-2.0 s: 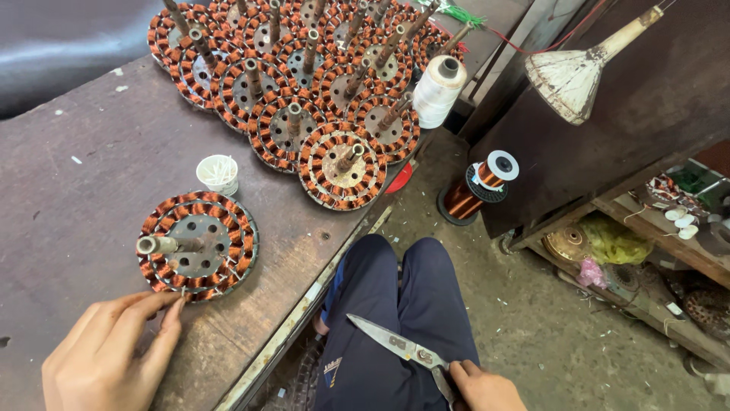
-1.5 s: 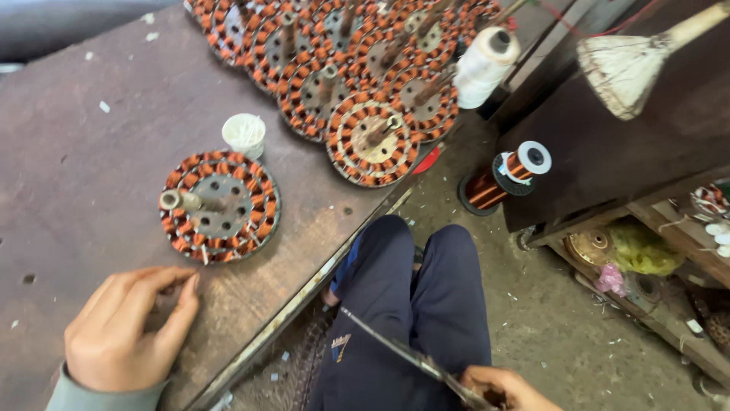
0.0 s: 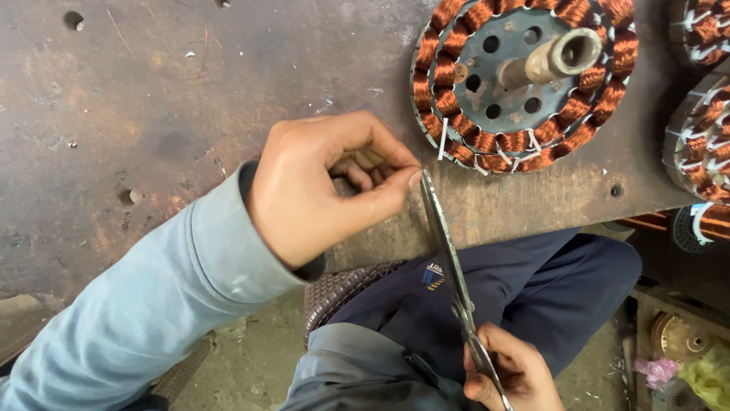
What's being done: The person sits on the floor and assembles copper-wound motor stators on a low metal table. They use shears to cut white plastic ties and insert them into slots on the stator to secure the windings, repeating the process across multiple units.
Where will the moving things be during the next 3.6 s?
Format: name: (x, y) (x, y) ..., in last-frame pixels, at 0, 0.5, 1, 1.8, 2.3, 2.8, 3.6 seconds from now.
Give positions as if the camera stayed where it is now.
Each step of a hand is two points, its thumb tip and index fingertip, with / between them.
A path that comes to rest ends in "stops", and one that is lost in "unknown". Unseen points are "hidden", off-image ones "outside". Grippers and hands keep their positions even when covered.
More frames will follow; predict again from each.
large metal shears: (463, 308) (461, 309) (460, 311) (405, 360) outside outside outside
left hand: (409, 183)/(407, 166) (406, 188)/(408, 166) (404, 185)/(410, 164) (377, 129)/(371, 101) (447, 65)/outside (455, 78)/(446, 1) (463, 39)/outside
right hand: (469, 398)/(472, 366) (464, 388)/(464, 365) (471, 388)/(459, 359) (416, 410)/(450, 395) outside outside outside

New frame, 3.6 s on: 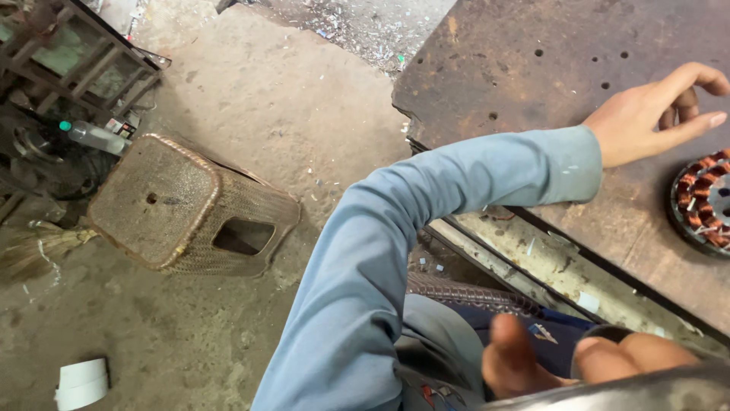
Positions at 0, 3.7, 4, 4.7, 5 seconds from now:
large metal shears: (616, 395) outside outside outside outside
copper-wound stator with tan core: outside outside outside outside (697, 240)
right hand: (566, 408)/(580, 380) outside outside outside outside

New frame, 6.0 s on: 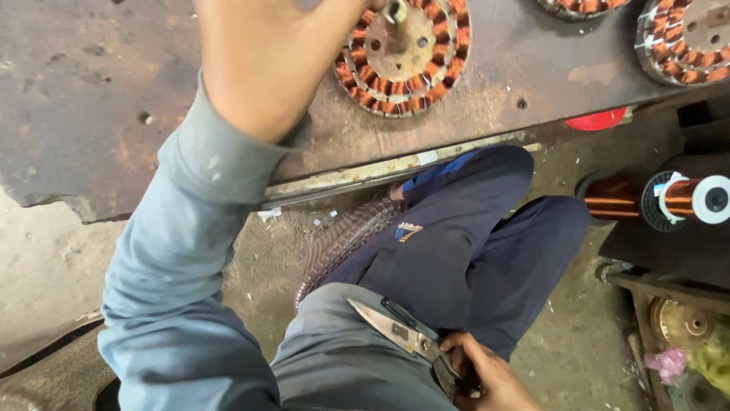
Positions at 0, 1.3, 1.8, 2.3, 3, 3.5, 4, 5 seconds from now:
copper-wound stator with tan core: hidden (383, 34) (390, 51) (413, 76) (388, 29) (392, 67) stops
right hand: (461, 400)/(442, 344) (463, 395)/(451, 344) (470, 392)/(456, 331) (450, 294)/(448, 269) (462, 275)/(456, 260) (462, 275)/(457, 259) (464, 274)/(459, 257) (461, 282)/(458, 265)

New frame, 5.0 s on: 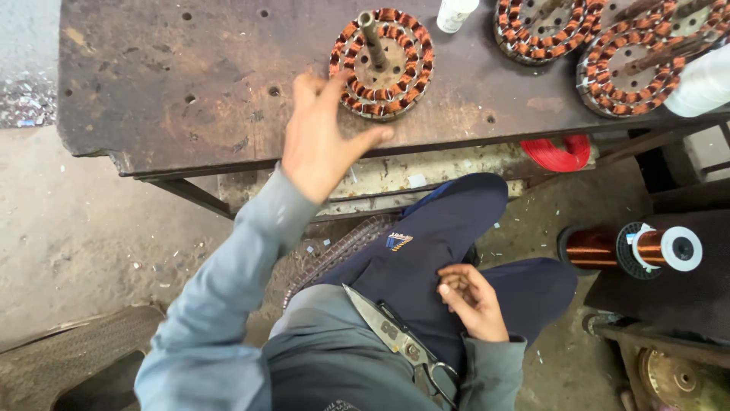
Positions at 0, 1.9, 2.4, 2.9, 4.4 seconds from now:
large metal shears: (411, 348) (685, 61) outside outside (400, 405)
copper-wound stator with tan core: (381, 64) (381, 64) (381, 64) (381, 64) (414, 65)
right hand: (443, 288)/(442, 273) (667, 170)/outside (650, 86)/(727, 66) (647, 86)/(727, 60) outside

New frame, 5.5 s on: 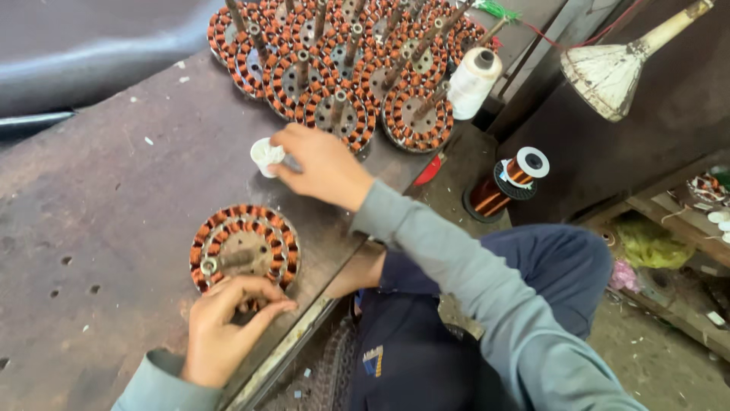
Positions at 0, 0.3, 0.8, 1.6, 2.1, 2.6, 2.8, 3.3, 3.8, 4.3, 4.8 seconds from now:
short white plastic sleeve: hidden hidden hidden hidden hidden (280, 170) (310, 212) (315, 220) (326, 235) (338, 251) (357, 275)
left hand: (288, 304)/(276, 293) (288, 303)/(278, 296) (293, 303)/(283, 293) (293, 302)/(288, 291) (291, 298)/(286, 287) (285, 303)/(280, 291) (280, 301)/(273, 288) (292, 310)/(282, 295) (292, 315)/(280, 299) (289, 315)/(271, 305) (288, 317)/(269, 309)
right hand: (271, 170)/(273, 147) (263, 164)/(270, 151) (283, 168)/(277, 164) (262, 164)/(261, 155) (276, 165)/(261, 154) (297, 166)/(285, 162) (328, 202)/(314, 202) (324, 220)/(316, 212) (324, 230)/(306, 226) (340, 233)/(348, 227) (362, 254)/(374, 252)

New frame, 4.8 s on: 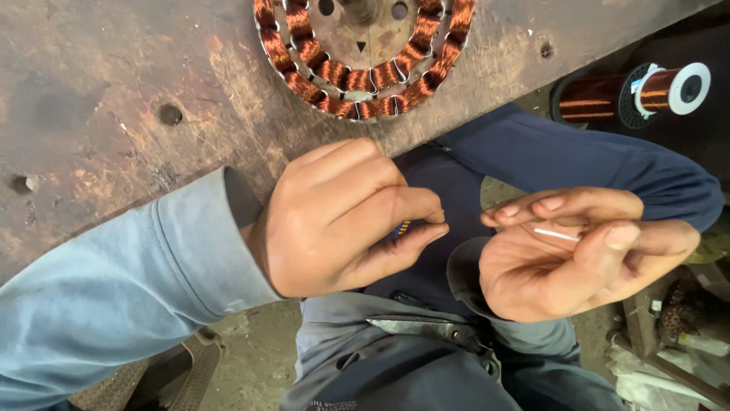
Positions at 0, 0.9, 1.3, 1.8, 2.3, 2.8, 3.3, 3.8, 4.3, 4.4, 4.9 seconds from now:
short white plastic sleeve: (557, 235) (557, 234) (557, 230) (561, 222) (577, 220) (561, 223) (564, 226) (554, 218) (521, 209) (504, 208) (457, 209)
left hand: (434, 229)/(428, 208) (430, 224)/(422, 202) (433, 224)/(428, 202) (434, 225)/(435, 202) (432, 224)/(430, 202) (433, 225)/(433, 200) (434, 222)/(436, 201) (435, 224)/(434, 202) (437, 226)/(439, 201) (439, 225)/(438, 201) (427, 228)/(456, 183)
right hand: (623, 231)/(619, 228) (626, 229)/(626, 225) (618, 233)/(612, 230) (622, 225)/(619, 224) (630, 219)/(619, 218) (619, 223)/(615, 225) (623, 226)/(618, 227) (611, 215)/(613, 216) (569, 208)/(568, 204) (550, 206)/(554, 202) (480, 217)/(504, 207)

